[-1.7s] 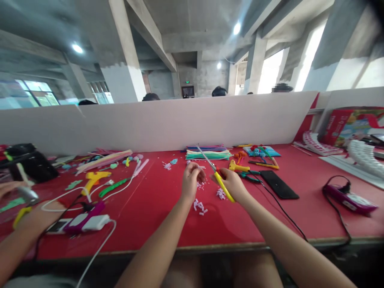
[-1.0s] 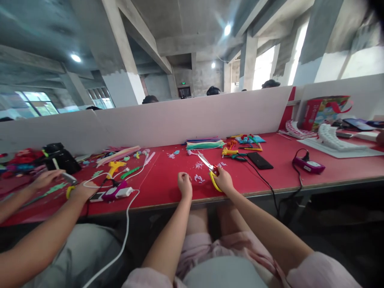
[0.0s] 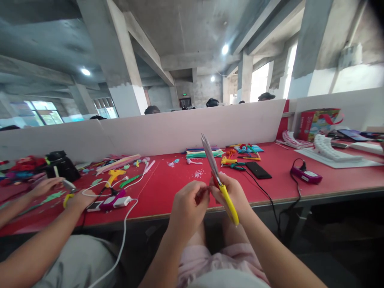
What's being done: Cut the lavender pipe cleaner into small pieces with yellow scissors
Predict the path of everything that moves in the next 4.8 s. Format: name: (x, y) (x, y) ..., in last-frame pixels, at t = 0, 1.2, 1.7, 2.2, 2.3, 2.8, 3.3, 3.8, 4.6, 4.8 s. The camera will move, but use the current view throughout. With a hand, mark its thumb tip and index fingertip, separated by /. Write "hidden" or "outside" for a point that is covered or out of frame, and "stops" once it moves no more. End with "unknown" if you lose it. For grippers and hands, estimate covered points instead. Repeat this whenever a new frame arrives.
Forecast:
yellow-handled scissors: (220, 182) (224, 209) (225, 210) (225, 211) (225, 211) (225, 211) (220, 202) (210, 170) stops
short lavender pipe cleaner piece: (208, 188) (198, 185) (198, 186) (199, 187) (199, 188) (199, 189) (195, 179) (198, 163) (202, 169) (204, 172)
left hand: (209, 193)/(211, 193) (199, 192)/(201, 192) (198, 193)/(200, 194) (199, 194)/(202, 195) (199, 194)/(201, 195) (199, 194)/(201, 195) (195, 182)/(197, 183) (197, 164)/(200, 166) (201, 169)/(202, 171) (204, 170)/(205, 174)
right hand: (213, 189)/(213, 189) (222, 222)/(229, 217) (224, 224)/(230, 219) (224, 225)/(232, 222) (223, 226)/(232, 223) (224, 225)/(234, 223) (219, 211)/(230, 212) (207, 174)/(214, 176) (211, 172)/(211, 171) (209, 172)/(209, 173)

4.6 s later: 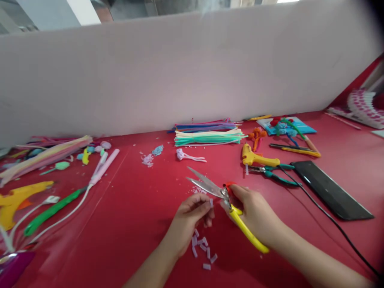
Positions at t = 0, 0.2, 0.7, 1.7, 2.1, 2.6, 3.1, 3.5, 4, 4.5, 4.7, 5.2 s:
yellow-handled scissors: (226, 198) (233, 205) (223, 206) (223, 207) (226, 198) (232, 206) (227, 211) (229, 209) (227, 200) (226, 206) stops
short lavender pipe cleaner piece: (211, 203) (217, 210) (217, 211) (203, 199) (198, 194) (214, 204) (223, 215) (213, 207) (202, 196) (192, 192) stops
left hand: (209, 203)/(211, 208) (216, 209)/(218, 216) (219, 214)/(221, 217) (215, 217)/(219, 217) (197, 198)/(196, 195) (213, 208)/(214, 209) (222, 219)/(229, 215) (224, 225)/(233, 221) (200, 199)/(198, 195) (194, 197)/(192, 194) stops
right hand: (231, 205)/(232, 204) (230, 212)/(229, 214) (225, 216)/(231, 218) (224, 215)/(230, 217) (228, 211)/(237, 206) (234, 215)/(237, 216) (232, 218)/(238, 222) (233, 219)/(238, 222) (230, 214)/(242, 209) (228, 219)/(240, 214) stops

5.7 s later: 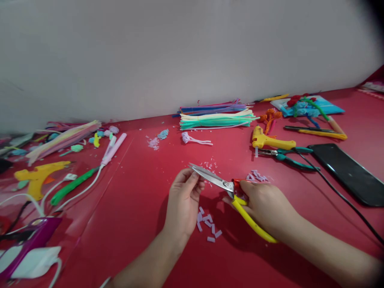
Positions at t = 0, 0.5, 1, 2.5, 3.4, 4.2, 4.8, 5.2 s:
yellow-handled scissors: (230, 187) (232, 183) (247, 179) (231, 185) (232, 183) (238, 186) (231, 183) (230, 184)
short lavender pipe cleaner piece: (196, 170) (203, 172) (234, 198) (196, 171) (199, 171) (231, 198) (194, 174) (193, 173)
left hand: (198, 176)/(197, 174) (203, 177)/(204, 176) (233, 198)/(235, 201) (199, 176)/(199, 175) (202, 177)/(203, 175) (231, 203)/(233, 203) (201, 178)/(201, 178) (198, 178)/(198, 179)

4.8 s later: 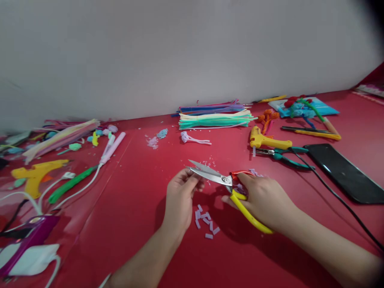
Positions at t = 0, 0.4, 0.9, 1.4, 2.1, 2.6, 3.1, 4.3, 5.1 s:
yellow-handled scissors: (229, 182) (228, 183) (228, 183) (228, 184) (232, 176) (247, 177) (238, 185) (227, 184) (234, 187)
short lavender pipe cleaner piece: (193, 172) (192, 171) (192, 172) (192, 171) (202, 171) (229, 194) (227, 193) (194, 171) (228, 196)
left hand: (200, 176)/(200, 176) (197, 176)/(197, 177) (197, 176)/(197, 178) (197, 175)/(196, 178) (202, 174)/(204, 173) (226, 194)/(231, 199) (227, 197)/(227, 198) (197, 175)/(197, 176) (229, 202)/(230, 203)
right hand: (232, 195)/(243, 190) (232, 195)/(244, 190) (232, 195)/(243, 190) (233, 194)/(245, 192) (233, 189)/(246, 191) (236, 192)/(238, 195) (233, 196)/(239, 198) (230, 196)/(243, 194) (233, 197)/(236, 200)

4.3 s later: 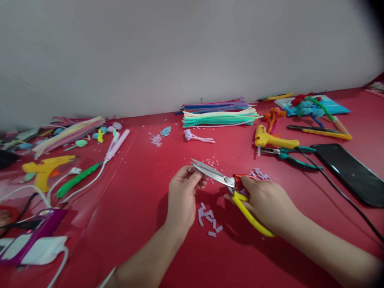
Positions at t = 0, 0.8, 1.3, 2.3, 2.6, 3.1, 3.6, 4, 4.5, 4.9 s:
yellow-handled scissors: (230, 183) (238, 186) (241, 172) (238, 185) (240, 185) (236, 177) (231, 181) stops
short lavender pipe cleaner piece: (197, 169) (232, 195) hidden hidden hidden hidden hidden hidden hidden hidden
short lavender pipe cleaner piece: hidden hidden hidden (229, 195) (232, 196) (212, 171) (197, 166) stops
left hand: (201, 173)/(201, 174) (233, 200)/(234, 202) (209, 188)/(213, 188) (229, 195)/(226, 190) (232, 197)/(231, 197) (215, 179)/(214, 178) (200, 172)/(201, 169) stops
right hand: (233, 195)/(247, 193) (237, 196)/(240, 199) (249, 180)/(257, 184) (237, 198)/(238, 201) (239, 200)/(240, 200) (237, 193)/(249, 189) (233, 195)/(248, 192) (235, 193)/(247, 191) (238, 193)/(248, 191) (238, 191)/(251, 190)

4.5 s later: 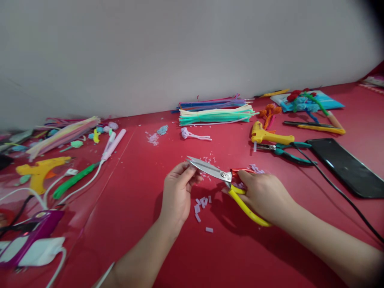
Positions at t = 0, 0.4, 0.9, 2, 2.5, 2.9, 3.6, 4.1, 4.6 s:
yellow-handled scissors: (228, 178) (229, 177) (235, 178) (240, 180) (234, 185) (229, 174) (227, 179) (228, 179) (234, 174)
short lavender pipe cleaner piece: (192, 163) (194, 163) (219, 179) (226, 190) (227, 191) (198, 164) (193, 163) (192, 163) (211, 171)
left hand: (196, 169)/(196, 167) (196, 168)/(197, 166) (219, 181)/(221, 184) (227, 193)/(224, 193) (230, 197)/(230, 197) (201, 171)/(199, 171) (196, 169)/(195, 169) (196, 170)/(195, 168) (211, 176)/(212, 176)
right hand: (234, 189)/(244, 187) (234, 187)/(247, 186) (234, 186)/(237, 190) (234, 188)/(236, 191) (232, 194)/(239, 196) (229, 190)/(243, 185) (231, 191)/(244, 190) (232, 190)/(245, 189) (232, 184)/(241, 188)

